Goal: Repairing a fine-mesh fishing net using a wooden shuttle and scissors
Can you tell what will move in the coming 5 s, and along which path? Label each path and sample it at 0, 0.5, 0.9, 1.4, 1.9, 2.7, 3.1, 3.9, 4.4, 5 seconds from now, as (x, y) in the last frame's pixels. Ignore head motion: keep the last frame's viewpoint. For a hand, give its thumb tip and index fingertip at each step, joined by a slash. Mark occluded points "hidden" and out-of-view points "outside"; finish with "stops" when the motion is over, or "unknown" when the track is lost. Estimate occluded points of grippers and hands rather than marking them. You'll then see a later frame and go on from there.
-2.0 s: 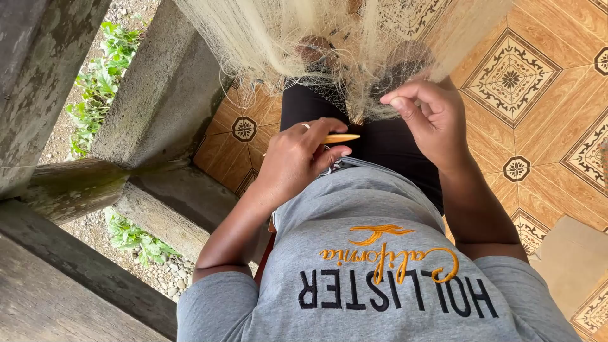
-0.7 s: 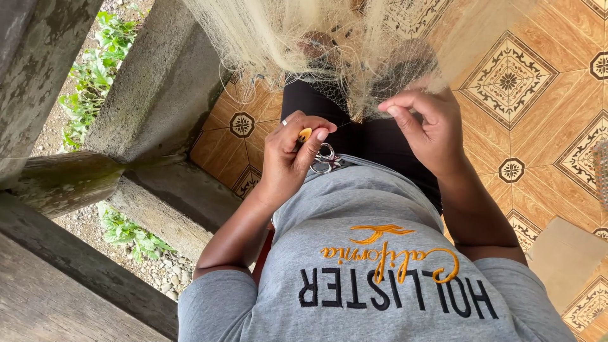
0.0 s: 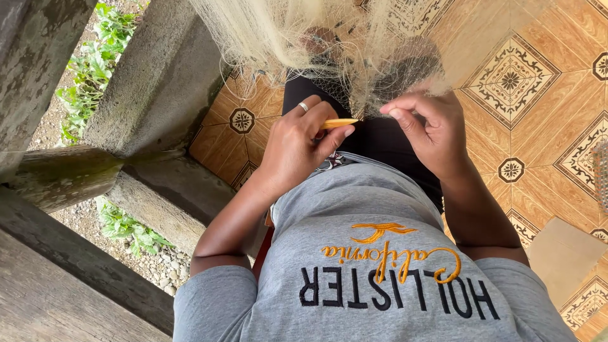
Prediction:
wooden netting shuttle: (334, 123) (340, 85) (335, 69) (348, 111) (354, 110) (353, 91) (358, 105) (358, 89) (358, 98) (359, 98)
left hand: (352, 127)/(333, 130) (361, 89)/(347, 100) (358, 73)/(343, 86) (381, 121)/(373, 102) (372, 108)/(372, 96) (370, 96)/(363, 89) (371, 89)/(367, 80) (364, 108)/(365, 99) (359, 109)/(360, 100) (361, 111)/(360, 102)
right hand: (391, 107)/(382, 108) (383, 114)/(381, 115) (384, 114)/(381, 114) (389, 104)/(383, 103) (386, 109)/(376, 107) (387, 105)/(376, 84) (387, 110)/(377, 83) (385, 103)/(383, 84) (380, 102)/(383, 96) (388, 99)/(380, 95)

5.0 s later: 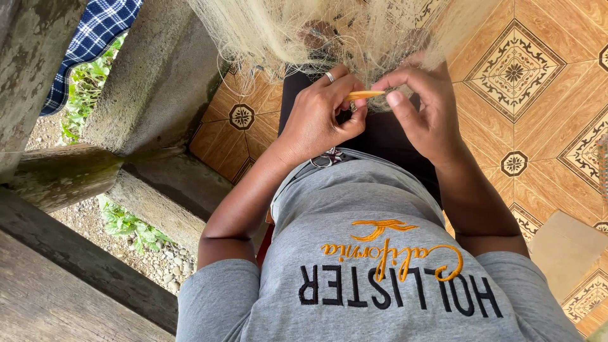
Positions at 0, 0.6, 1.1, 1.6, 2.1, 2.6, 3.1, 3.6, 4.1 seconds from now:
wooden netting shuttle: (357, 95) (360, 101) (331, 122) (345, 132) (345, 123) (313, 125) (308, 98) (282, 116) (368, 111)
left hand: (360, 108)/(359, 99) (366, 109)/(363, 100) (353, 121)/(351, 115) (366, 131)/(370, 126) (361, 123)/(366, 120) (339, 119)/(346, 114) (341, 88)/(344, 81) (302, 101)/(315, 74) (361, 111)/(356, 103)
right hand: (387, 96)/(379, 92) (375, 105)/(378, 95) (377, 97)/(383, 93) (372, 99)/(377, 93) (376, 106)/(378, 99) (379, 102)/(382, 97) (376, 105)/(380, 103) (394, 103)/(395, 103) (392, 113)/(395, 111)

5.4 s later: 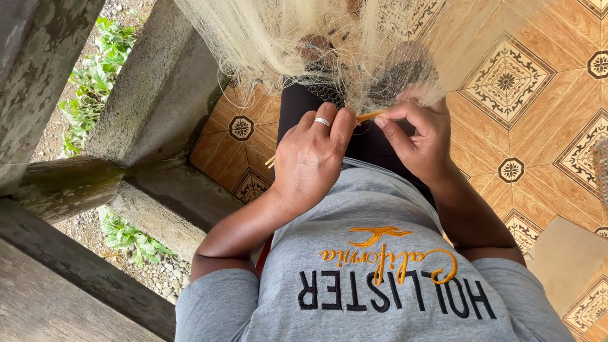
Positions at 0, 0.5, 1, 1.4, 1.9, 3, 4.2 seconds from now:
wooden netting shuttle: (362, 118) (367, 123) (395, 116) (398, 145) (403, 184) (283, 131) (359, 124)
left hand: (349, 122)/(347, 119) (355, 120)/(351, 120) (366, 117)/(387, 103) (418, 166)/(409, 178) (418, 215)/(418, 227) (269, 126)/(277, 113) (349, 121)/(358, 118)
right hand: (381, 119)/(387, 123) (378, 125)/(381, 125) (372, 127)/(379, 131) (366, 116)/(372, 113) (384, 107)/(384, 106) (388, 127)/(388, 129) (380, 132)/(380, 129)

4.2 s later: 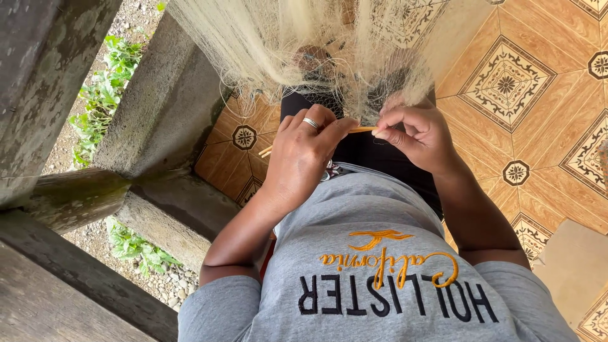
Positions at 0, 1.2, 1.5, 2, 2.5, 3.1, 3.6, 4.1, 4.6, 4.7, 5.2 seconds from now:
wooden netting shuttle: (355, 129) (376, 146) (382, 166) (333, 165) (331, 147) (339, 152) (338, 136) (338, 145) (349, 152) (352, 154) (333, 148)
pale fine-mesh fishing net: (336, 49) (332, 49) (331, 48) (329, 49) (329, 50) (328, 51) (327, 50) (326, 48) (329, 40) stops
left hand: (345, 126)/(354, 123) (394, 153)/(401, 150) (415, 213)/(426, 223) (358, 152)/(353, 129) (348, 140)/(340, 113) (346, 137)/(357, 125) (341, 126)/(353, 115) (345, 129)/(356, 123) (354, 135)/(366, 124) (355, 135)/(367, 125) (344, 136)/(360, 133)
right hand: (377, 136)/(377, 134) (363, 123)/(360, 118) (370, 103)/(370, 105) (376, 99)/(375, 102) (374, 104)/(374, 105) (370, 107)/(369, 108) (365, 110)/(360, 110) (370, 126)/(364, 123) (368, 115)/(365, 118) (370, 113)/(368, 117) (383, 104)/(371, 107)

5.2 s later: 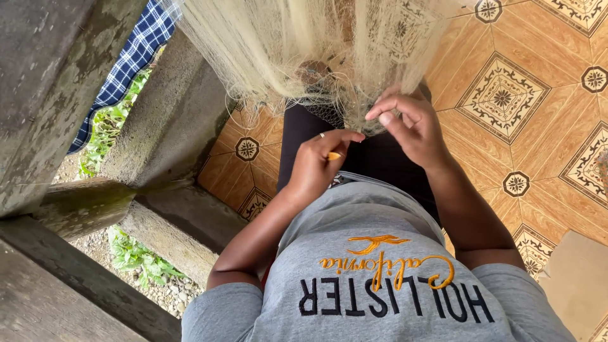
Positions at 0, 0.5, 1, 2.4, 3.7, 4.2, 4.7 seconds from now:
wooden netting shuttle: (333, 156) (316, 148) (340, 164) (356, 165) (316, 145) (301, 142) (351, 127)
pale fine-mesh fishing net: (333, 55) (331, 62) (329, 63) (326, 66) (329, 61) stops
left hand: (344, 144)/(360, 141) (340, 137)/(356, 137) (351, 149)/(366, 146) (357, 143)/(365, 134) (329, 132)/(345, 129) (333, 132)/(328, 103) (343, 133)/(349, 117)
right hand: (381, 114)/(370, 117) (375, 122)/(374, 119) (380, 121)/(372, 110) (356, 148)/(378, 138) (379, 116)/(374, 115) (383, 123)/(377, 124) (373, 127)/(368, 125)

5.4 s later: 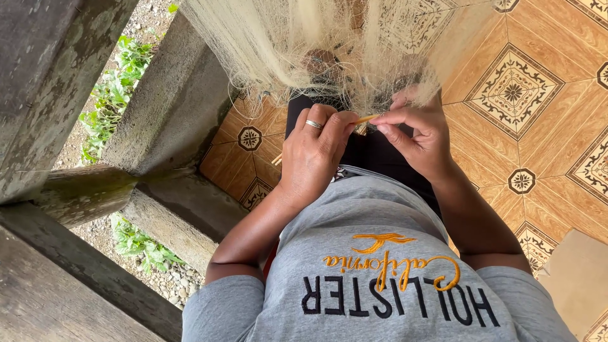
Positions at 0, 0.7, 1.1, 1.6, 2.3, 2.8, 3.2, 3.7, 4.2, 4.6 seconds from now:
wooden netting shuttle: (359, 121) (363, 123) (366, 125) (374, 128) (376, 124) (374, 129) (374, 127) (385, 132) (393, 132) (400, 177)
left hand: (351, 123)/(354, 117) (354, 123)/(357, 118) (355, 126)/(358, 121) (364, 129)/(367, 122) (369, 128)/(361, 123) (368, 128)/(364, 128) (368, 126)/(364, 126) (375, 133)/(381, 123) (384, 136)/(392, 123) (410, 207)/(409, 216)
right hand: (378, 125)/(373, 124) (382, 125)/(377, 125) (385, 125)/(378, 122) (381, 129)/(377, 128) (384, 128)/(379, 127) (409, 133)/(380, 129) (388, 134)/(379, 130) (385, 132)/(380, 130) (379, 131)/(375, 129) (377, 124)/(368, 123)

